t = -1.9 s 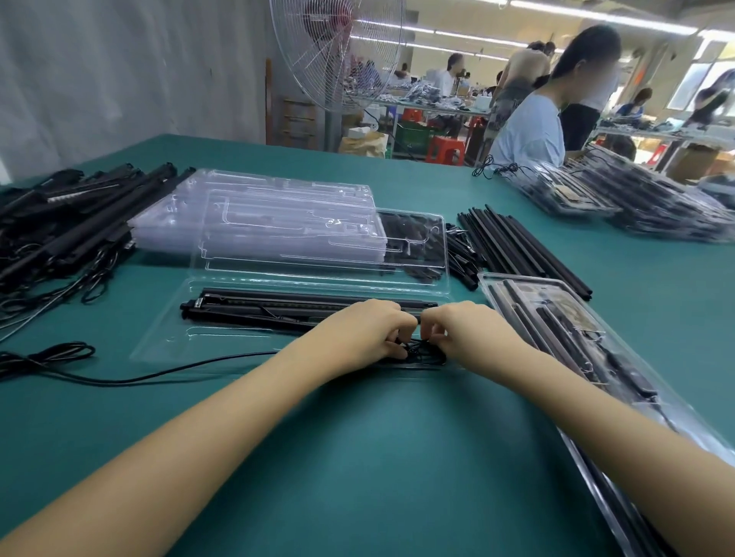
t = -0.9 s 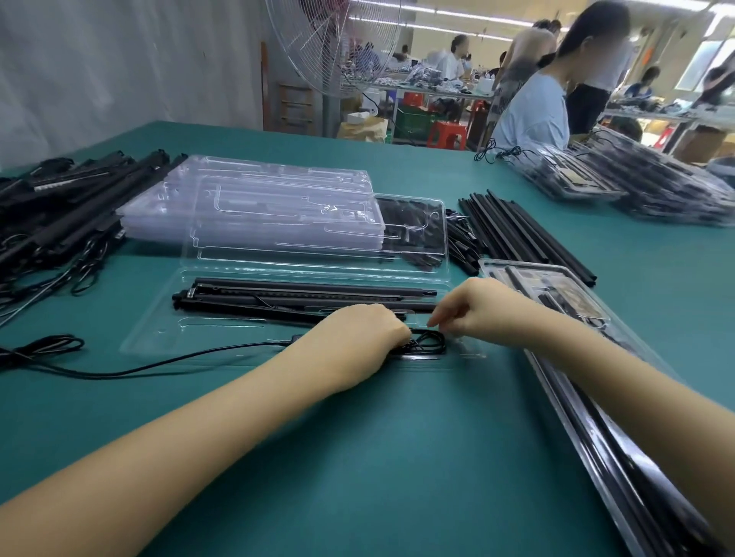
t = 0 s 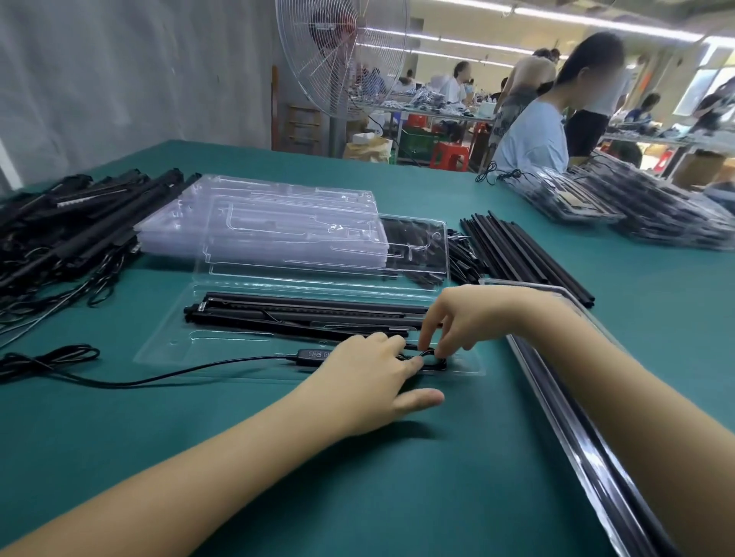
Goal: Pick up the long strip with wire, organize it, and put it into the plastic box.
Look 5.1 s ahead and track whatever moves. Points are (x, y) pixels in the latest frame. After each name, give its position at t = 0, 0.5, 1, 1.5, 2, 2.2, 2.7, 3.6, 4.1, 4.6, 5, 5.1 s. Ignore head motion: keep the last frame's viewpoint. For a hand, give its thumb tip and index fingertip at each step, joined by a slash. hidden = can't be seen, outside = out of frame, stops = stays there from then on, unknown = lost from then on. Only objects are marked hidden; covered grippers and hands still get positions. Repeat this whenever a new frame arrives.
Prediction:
clear plastic clamshell box with black strips: (312, 320) (312, 320) (312, 320) (312, 320) (313, 318) (317, 318) (317, 320) (299, 328) (308, 329) (316, 329) (285, 309) (282, 304)
black light strip with cable and controller: (312, 333) (312, 333) (312, 332) (312, 332) (311, 332) (312, 332) (311, 334) (306, 330) (304, 331) (304, 331) (281, 311) (281, 307)
left hand: (440, 390)/(426, 344) (460, 404)/(412, 347) (452, 395)/(414, 345) (450, 397)/(413, 341) (450, 400)/(414, 342) (448, 398)/(414, 342) (445, 395)/(414, 342) (439, 402)/(400, 348) (379, 325)/(373, 299) (360, 336)/(367, 299) (328, 312)/(335, 278) (326, 305)/(333, 272)
right hand: (430, 353)/(414, 350) (417, 347)/(374, 327) (421, 336)/(362, 329) (433, 322)/(393, 329) (454, 271)/(449, 276) (445, 283)/(451, 287) (470, 240)/(448, 274) (432, 326)/(419, 306) (419, 328)/(426, 295) (457, 336)/(460, 345) (423, 327)/(425, 328) (420, 319)/(424, 317)

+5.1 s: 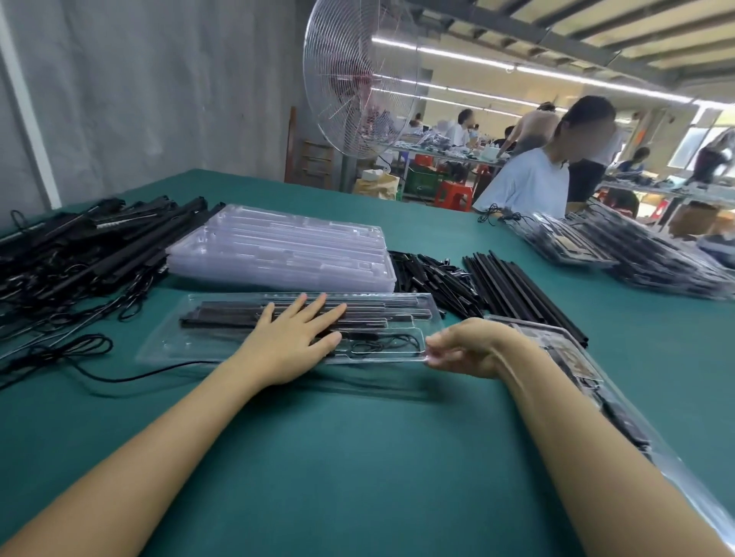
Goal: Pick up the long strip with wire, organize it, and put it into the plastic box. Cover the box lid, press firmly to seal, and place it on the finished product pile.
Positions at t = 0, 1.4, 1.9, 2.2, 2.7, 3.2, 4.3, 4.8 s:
clear plastic clamshell box with black strips: (299, 328) (291, 331) (282, 333) (299, 327) (336, 313) (321, 315) (348, 323) (341, 326)
black light strip with cable and controller: (299, 331) (291, 332) (281, 330) (295, 323) (327, 311) (305, 316) (324, 319) (322, 321)
left hand: (338, 332)/(346, 301) (333, 363)/(344, 313) (332, 360)/(337, 315) (357, 311)/(341, 357) (338, 335)/(340, 337) (321, 325)/(321, 331) (344, 333)/(345, 331) (346, 335)/(343, 332)
right hand: (424, 350)/(428, 348) (439, 360)/(427, 347) (418, 352)/(417, 357) (428, 348)/(426, 347) (451, 324)/(465, 329) (469, 297)/(432, 302) (329, 335)/(338, 333) (332, 335)/(344, 336)

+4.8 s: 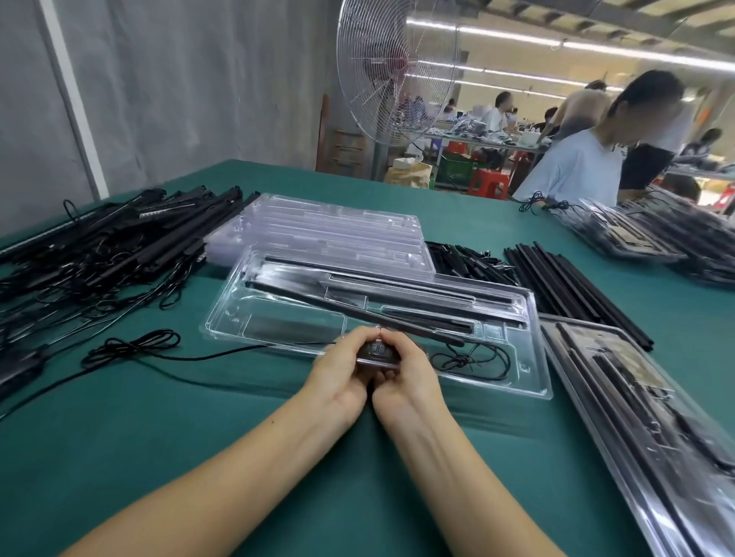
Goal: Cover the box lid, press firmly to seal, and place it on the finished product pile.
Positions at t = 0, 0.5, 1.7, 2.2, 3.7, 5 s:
clear plastic clamshell box with black strips: (379, 320) (385, 312) (382, 316) (378, 315) (377, 288) (352, 249)
black light strip with cable and controller: (362, 316) (358, 310) (359, 310) (353, 312) (364, 274) (350, 245)
left hand: (385, 331)/(382, 327) (386, 327)/(386, 331) (382, 325)/(381, 327) (377, 328)/(379, 328) (365, 252)/(378, 267) (335, 234)/(337, 225)
right hand: (371, 330)/(383, 332) (368, 326)/(382, 324) (377, 322)/(387, 327) (373, 326)/(377, 329) (420, 319)/(395, 326) (479, 290)/(476, 299)

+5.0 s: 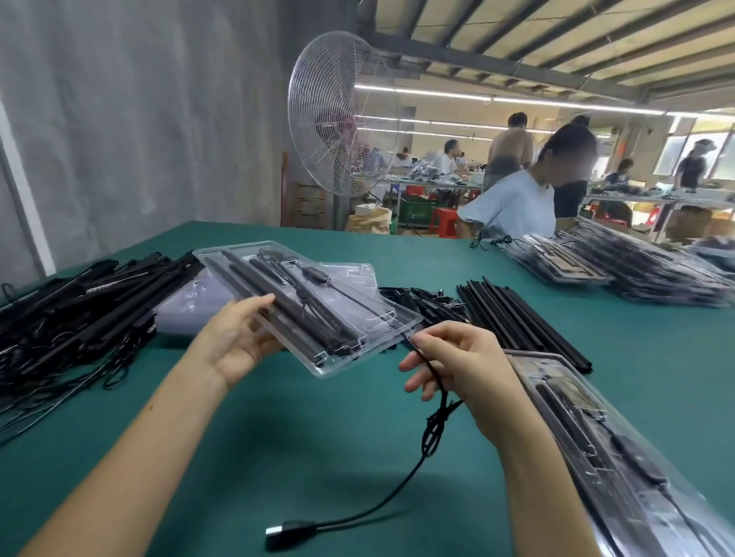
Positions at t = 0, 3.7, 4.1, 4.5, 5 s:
clear plastic clamshell box with black strips: (304, 304) (596, 439) stops
black light strip with cable and controller: (301, 301) (592, 435) stops

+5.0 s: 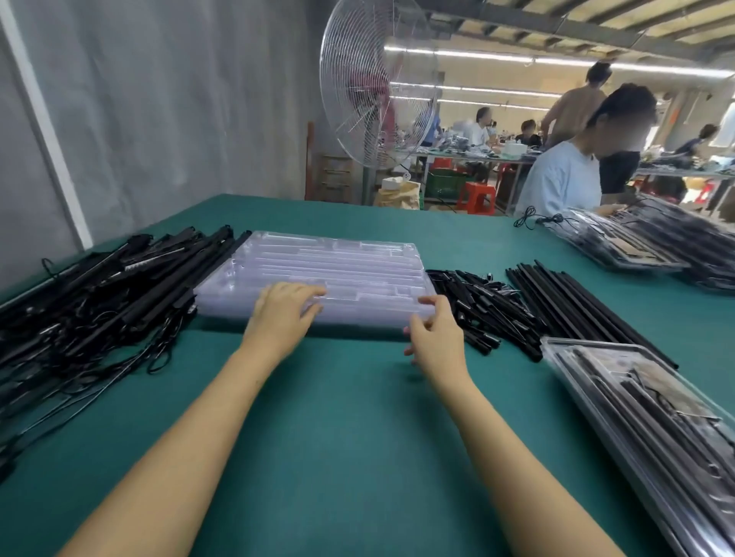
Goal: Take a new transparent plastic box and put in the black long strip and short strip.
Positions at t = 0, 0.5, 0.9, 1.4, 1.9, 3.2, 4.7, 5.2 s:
left hand: (318, 300)/(322, 290) (321, 296)/(327, 302) (337, 302)/(332, 305) (334, 300)/(328, 304) (314, 293)/(331, 292) (351, 296)/(373, 298) (370, 298)/(388, 302) (370, 274)/(390, 277)
right hand: (417, 319)/(411, 306) (407, 329)/(399, 318) (409, 326)/(403, 310) (414, 326)/(405, 309) (413, 328)/(406, 307) (391, 361)/(380, 323) (394, 362)/(394, 321) (399, 364)/(399, 326)

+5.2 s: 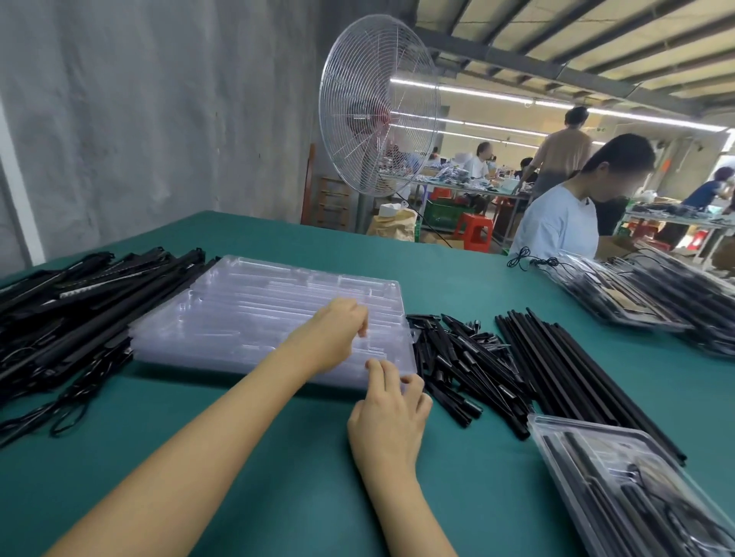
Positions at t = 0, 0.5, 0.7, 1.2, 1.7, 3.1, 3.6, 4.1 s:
left hand: (338, 321)/(362, 324) (361, 322)/(360, 327) (359, 310)/(362, 316) (354, 308)/(359, 314) (354, 279)/(359, 287) (352, 295)/(357, 300) (351, 293)/(358, 297) (347, 289)/(354, 292)
right hand: (362, 431)/(366, 384) (382, 344)/(381, 355) (383, 336)/(386, 340) (378, 336)/(375, 318) (379, 334)/(375, 322) (385, 318)/(379, 316) (386, 311)/(380, 310) (387, 327)/(380, 322)

